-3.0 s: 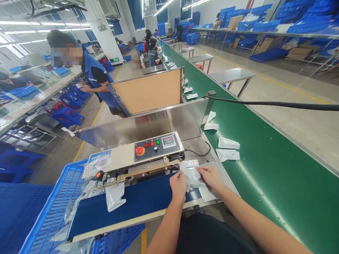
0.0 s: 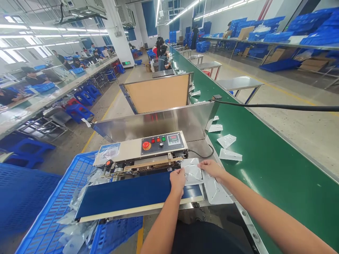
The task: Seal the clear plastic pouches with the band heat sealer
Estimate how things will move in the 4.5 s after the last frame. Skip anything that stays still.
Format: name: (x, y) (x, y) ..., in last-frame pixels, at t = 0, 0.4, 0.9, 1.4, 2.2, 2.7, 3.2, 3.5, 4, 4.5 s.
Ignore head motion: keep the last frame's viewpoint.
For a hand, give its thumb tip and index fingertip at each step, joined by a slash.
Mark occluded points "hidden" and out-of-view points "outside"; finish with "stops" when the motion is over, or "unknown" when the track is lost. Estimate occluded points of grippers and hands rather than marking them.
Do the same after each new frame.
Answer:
clear plastic pouch: (215, 189) (204, 192) (194, 177) (202, 173) (170, 176) (145, 177) (145, 177) (145, 177) hidden hidden
clear plastic pouch: (191, 171) (171, 176) (171, 176) (171, 176) (171, 176) hidden hidden hidden hidden hidden
clear plastic pouch: (230, 155) (230, 155) (230, 155) (230, 155) (230, 155) (243, 170) (247, 175) (235, 156) (223, 186) (214, 187)
clear plastic pouch: (227, 141) (227, 141) (227, 141) (227, 141) (227, 141) (227, 141) (250, 128) (220, 156) (206, 172) (192, 171)
right hand: (196, 165)/(200, 169) (188, 167)/(190, 167) (200, 170)/(197, 171) (209, 169)/(209, 173) (197, 163)/(197, 166) unknown

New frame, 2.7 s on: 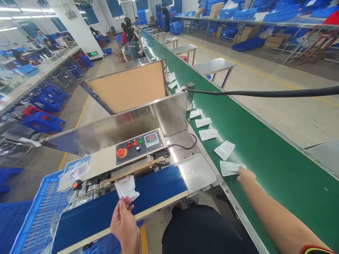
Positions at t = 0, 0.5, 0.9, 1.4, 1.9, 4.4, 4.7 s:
clear plastic pouch: (218, 167) (226, 163) (201, 167) (190, 211) (190, 196) (124, 188) (103, 201)
clear plastic pouch: (225, 150) (221, 149) (192, 159) (180, 180) (171, 179) hidden hidden
clear plastic pouch: (203, 122) (203, 122) (203, 122) (203, 122) (203, 122) (203, 122) (195, 143)
left hand: (123, 200)/(124, 198) (130, 200)/(131, 199) (175, 174)/(174, 168) (179, 175)/(185, 176) (172, 165)/(175, 168) (122, 195)/(123, 193) (138, 191)/(139, 189)

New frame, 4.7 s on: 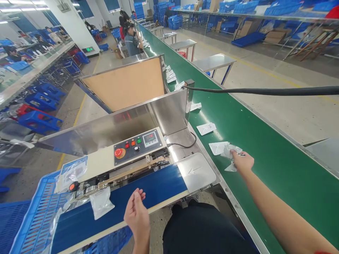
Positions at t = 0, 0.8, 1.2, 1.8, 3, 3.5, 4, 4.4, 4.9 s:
clear plastic pouch: hidden (211, 187) (193, 179) (178, 184) (157, 177) (128, 187) (128, 187) (128, 187) hidden
clear plastic pouch: (197, 148) (182, 177) (167, 169) (136, 189) (136, 189) hidden hidden hidden hidden
clear plastic pouch: (218, 147) (218, 147) (218, 147) (218, 147) (218, 147) (216, 156) (213, 167) (211, 179) (204, 186)
clear plastic pouch: (206, 128) (206, 128) (206, 128) (206, 128) (206, 128) (206, 128) (200, 146) (195, 163) (178, 169)
left hand: (138, 192)/(139, 189) (174, 169)/(176, 181) unknown

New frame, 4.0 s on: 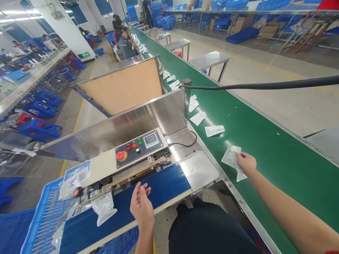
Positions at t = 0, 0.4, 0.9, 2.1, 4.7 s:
clear plastic pouch: (215, 169) (212, 178) (205, 186) (183, 191) (102, 210)
clear plastic pouch: (201, 148) (196, 161) (181, 169) (147, 185) hidden
clear plastic pouch: (215, 131) (215, 131) (215, 131) (215, 131) (233, 164)
clear plastic pouch: (198, 118) (198, 118) (198, 118) (198, 118) (223, 152)
left hand: (142, 185)/(140, 182) (177, 171)/(175, 165) unknown

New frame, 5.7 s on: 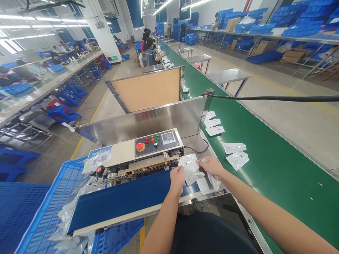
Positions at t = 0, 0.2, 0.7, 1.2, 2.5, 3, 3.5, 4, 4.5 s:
clear plastic pouch: (214, 181) (205, 181) (199, 187) (198, 178) (158, 169) (158, 169) (158, 169) hidden hidden
clear plastic pouch: (190, 169) (181, 171) (153, 179) (153, 179) hidden hidden hidden hidden hidden
clear plastic pouch: (237, 160) (237, 160) (237, 160) (237, 160) hidden hidden hidden (221, 179) (214, 174)
clear plastic pouch: (234, 147) (234, 147) (234, 147) (234, 147) (234, 147) (234, 147) (219, 158) (206, 168) (192, 168)
left hand: (185, 162)/(185, 171) (176, 165)/(178, 173) (171, 182)/(168, 177) (189, 173)/(193, 180) (135, 190)/(134, 188) (147, 184)/(147, 183) (157, 179)/(156, 178) (198, 167)/(200, 169) (185, 164)/(187, 168)
right hand: (194, 162)/(199, 165) (185, 163)/(190, 168) (187, 165)/(188, 167) (196, 172)/(196, 177) unknown

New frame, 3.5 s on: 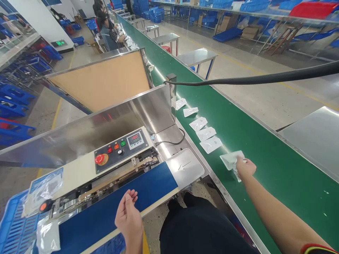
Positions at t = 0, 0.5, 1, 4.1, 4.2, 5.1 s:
clear plastic pouch: hidden (185, 191) (183, 177) (71, 229) (71, 229) hidden
clear plastic pouch: (174, 176) (176, 170) (162, 173) hidden hidden hidden
clear plastic pouch: (211, 145) (211, 145) (211, 145) hidden (235, 173) (194, 182)
clear plastic pouch: (206, 133) (206, 133) (206, 133) hidden (225, 165) (183, 180)
clear plastic pouch: (199, 123) (199, 123) (199, 123) hidden (226, 156) (157, 186)
left hand: (129, 193)/(131, 191) (171, 169)/(175, 168) (161, 166)/(164, 168) (125, 199)/(127, 196) (131, 199)/(132, 195) (162, 164)/(165, 173)

